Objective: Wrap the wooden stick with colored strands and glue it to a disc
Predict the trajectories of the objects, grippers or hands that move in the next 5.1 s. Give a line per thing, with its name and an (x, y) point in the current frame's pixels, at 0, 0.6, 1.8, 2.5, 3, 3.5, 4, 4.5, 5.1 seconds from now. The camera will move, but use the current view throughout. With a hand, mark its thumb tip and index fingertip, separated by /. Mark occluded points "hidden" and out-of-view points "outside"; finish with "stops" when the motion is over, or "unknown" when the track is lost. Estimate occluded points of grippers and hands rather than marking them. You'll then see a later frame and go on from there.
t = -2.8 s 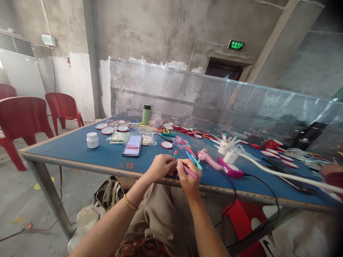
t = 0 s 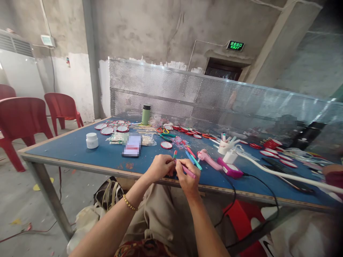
wooden stick with red and green bands: (175, 156) (175, 156) (175, 156) (174, 156) (178, 158) (171, 154) (164, 167) (165, 153) (169, 155)
pink marker pen: (188, 171) (188, 171) (187, 171) (187, 171) (194, 174) (191, 167) (185, 169) (184, 163) (184, 164)
left hand: (175, 162)/(172, 170) (175, 163)/(172, 171) (174, 163)/(173, 171) (174, 163)/(172, 170) (176, 166)/(176, 173) (176, 159)/(174, 164) (168, 171)/(169, 178) (170, 160)/(169, 162) (173, 164)/(172, 163)
right hand: (179, 161)/(177, 165) (179, 161)/(177, 166) (178, 160)/(176, 163) (178, 161)/(177, 166) (183, 163)/(181, 166) (182, 156)/(180, 159) (175, 159)/(173, 163) (174, 155)/(172, 158) (174, 155)/(173, 159)

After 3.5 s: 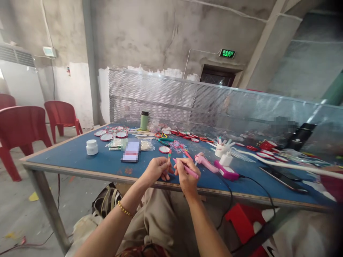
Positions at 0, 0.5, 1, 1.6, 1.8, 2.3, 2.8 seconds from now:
wooden stick with red and green bands: (169, 158) (162, 171) (163, 158) (166, 159) (166, 159) (171, 158) (172, 158)
pink marker pen: (188, 170) (182, 173) (181, 167) (181, 167) (184, 167) stops
left hand: (173, 163)/(172, 168) (166, 175)/(167, 182) (168, 164)/(167, 166) (171, 167)/(170, 167) (169, 168)/(170, 167) (175, 163)/(173, 169) (176, 164)/(174, 171)
right hand: (179, 160)/(177, 163) (172, 163)/(171, 167) (171, 159)/(170, 162) (172, 159)/(171, 163) (175, 159)/(173, 163) (177, 159)/(176, 162) (177, 161)/(175, 164)

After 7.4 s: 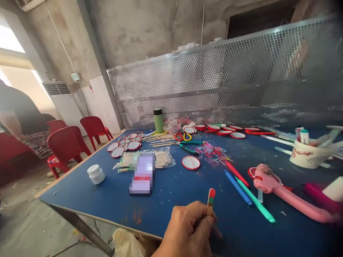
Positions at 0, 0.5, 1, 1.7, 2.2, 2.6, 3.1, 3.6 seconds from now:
wooden stick with red and green bands: (210, 205) (207, 202) (199, 197) (194, 197) (195, 197) (195, 199) (195, 197) (194, 194)
pink marker pen: hidden hidden outside (245, 221) (239, 227) (236, 231) (231, 228) (229, 226)
left hand: (215, 216)/(216, 227) (213, 215)/(215, 223) (211, 209)/(210, 212) (206, 210)/(204, 215) (208, 210)/(205, 217) (206, 210)/(204, 221) (203, 210)/(203, 222) (202, 209)/(202, 220)

